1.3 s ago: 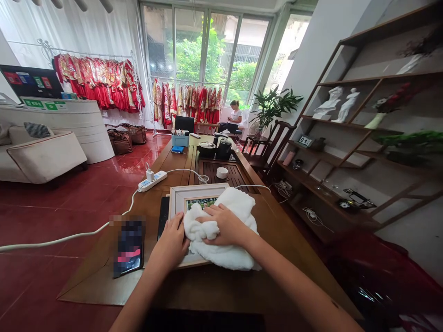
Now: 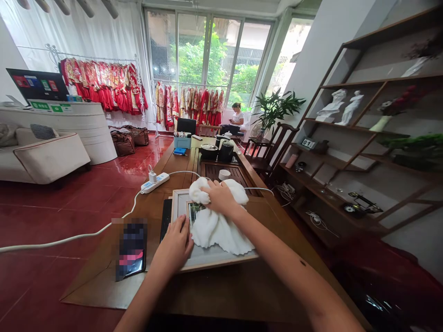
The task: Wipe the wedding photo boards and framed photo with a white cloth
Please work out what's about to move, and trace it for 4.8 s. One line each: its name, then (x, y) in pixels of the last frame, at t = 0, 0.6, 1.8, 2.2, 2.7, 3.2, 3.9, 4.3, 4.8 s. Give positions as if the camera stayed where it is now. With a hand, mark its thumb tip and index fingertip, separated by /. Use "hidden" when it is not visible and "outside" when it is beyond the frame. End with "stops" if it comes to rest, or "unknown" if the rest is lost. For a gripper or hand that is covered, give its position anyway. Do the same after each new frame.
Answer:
white cloth: (219, 219) (238, 241) (230, 273) (249, 279) (250, 244) (236, 225) (255, 275) (250, 255) (239, 226)
white-framed wedding photo: (192, 225) (205, 221) stops
right hand: (205, 201)/(202, 191) (234, 215)/(236, 207) (209, 272)/(204, 250) (242, 258)/(236, 244) (237, 219)/(235, 208) (230, 203)/(229, 193) (252, 256)/(247, 246) (239, 227)/(237, 216) (227, 201)/(229, 192)

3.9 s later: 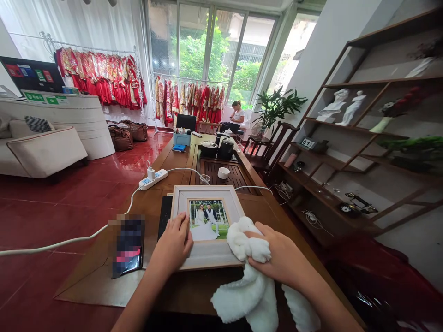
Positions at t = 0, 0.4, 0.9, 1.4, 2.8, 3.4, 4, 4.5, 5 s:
white cloth: (255, 275) (249, 255) (238, 225) (236, 240) (222, 235) (224, 235) (233, 242) (234, 245) (235, 253)
white-framed wedding photo: (208, 219) (208, 219) (207, 220) (204, 205) (191, 227) (192, 230) (197, 208) (204, 221) (206, 213)
right hand: (252, 256)/(246, 246) (238, 226)/(237, 215) (227, 199)/(229, 190) (213, 241)/(208, 227) (199, 215)/(197, 206) (202, 217)/(201, 208) (213, 232)/(211, 222) (222, 221)/(222, 213) (218, 241)/(217, 232)

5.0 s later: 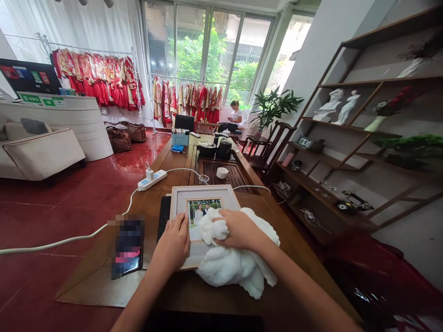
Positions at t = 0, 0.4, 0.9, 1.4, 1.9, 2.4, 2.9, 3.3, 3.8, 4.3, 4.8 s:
white cloth: (234, 251) (225, 248) (216, 237) (228, 239) (233, 252) (230, 249) (223, 236) (232, 244) (226, 237) (234, 254) (210, 229)
white-framed wedding photo: (205, 212) (205, 203) (180, 202) (200, 217) (205, 216) (204, 206) (190, 214) (204, 207) (197, 215) (204, 216) (215, 264)
right hand: (217, 239)/(217, 231) (201, 237)/(200, 227) (196, 211)/(196, 203) (218, 207)/(219, 200) (225, 235)/(224, 229) (211, 239)/(211, 232) (207, 210)/(207, 202) (213, 240)/(213, 232) (213, 209)/(213, 203) (222, 237)/(222, 229) (183, 205)/(183, 192)

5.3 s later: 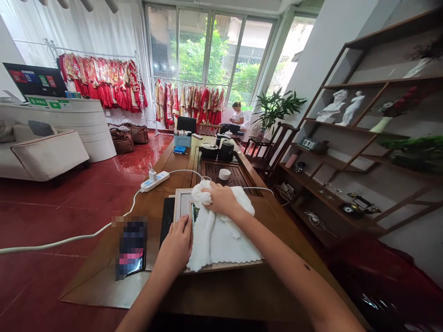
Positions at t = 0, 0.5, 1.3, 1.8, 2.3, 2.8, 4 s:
white cloth: (220, 229) (233, 232) (240, 271) (229, 276) (251, 267) (238, 228) (249, 269)
white-framed wedding photo: (188, 210) (204, 218) (211, 221) (211, 216) (210, 221) stops
right hand: (206, 203)/(203, 194) (229, 202)/(230, 196) (242, 253)/(234, 241) (210, 265)/(208, 249) (247, 246)/(244, 236) (233, 198)/(233, 189) (251, 247)/(244, 233)

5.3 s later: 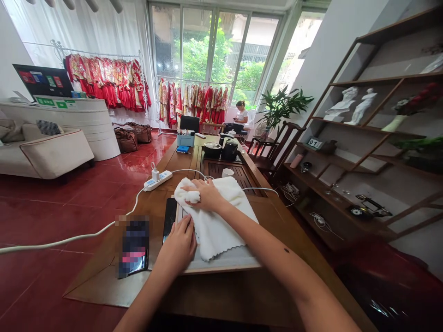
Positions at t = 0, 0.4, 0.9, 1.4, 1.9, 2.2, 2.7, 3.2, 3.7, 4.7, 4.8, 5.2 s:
white cloth: (215, 218) (219, 218) (237, 226) (248, 257) (256, 275) (254, 256) (243, 236) (255, 271) (337, 251) (280, 212) stops
white-framed wedding photo: (216, 261) (212, 262) (209, 222) (213, 223) (214, 223) (213, 223) (211, 223) (214, 223) (216, 223) stops
right hand: (186, 202)/(183, 189) (201, 201)/(196, 189) (234, 199)/(232, 189) (252, 232)/(246, 219) (261, 255)/(251, 240) (247, 225)/(243, 213) (238, 204)/(237, 194) (263, 254)/(255, 236) (351, 242)/(367, 218) (256, 211)/(254, 200) (254, 212)/(254, 200) (266, 214)/(260, 206)

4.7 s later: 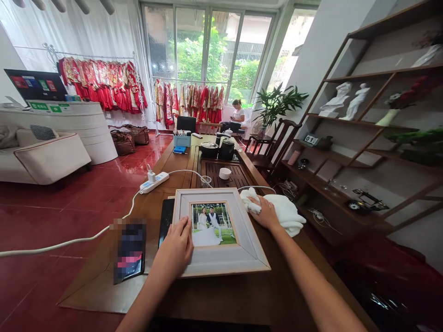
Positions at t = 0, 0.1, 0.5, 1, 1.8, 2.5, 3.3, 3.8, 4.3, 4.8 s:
white-framed wedding photo: (215, 224) (214, 224) (213, 223) (216, 226) (228, 231) (371, 323) (318, 286) (316, 279) (317, 279) (310, 273)
left hand: (189, 237)/(193, 222) (189, 237)/(193, 222) (187, 236)/(193, 222) (182, 233)/(178, 212) (189, 238)/(182, 211) (302, 310)/(303, 271) (281, 286)/(285, 274) (284, 284)/(285, 270) (301, 318)/(301, 292) outside/(320, 321)
right hand: (252, 210)/(251, 199) (251, 210)/(251, 199) (261, 212)/(256, 205) (248, 227)/(245, 218) (266, 236)/(262, 223) outside (372, 307)/(354, 288) (366, 301)/(348, 281) (361, 295)/(344, 276) (351, 285)/(337, 270)

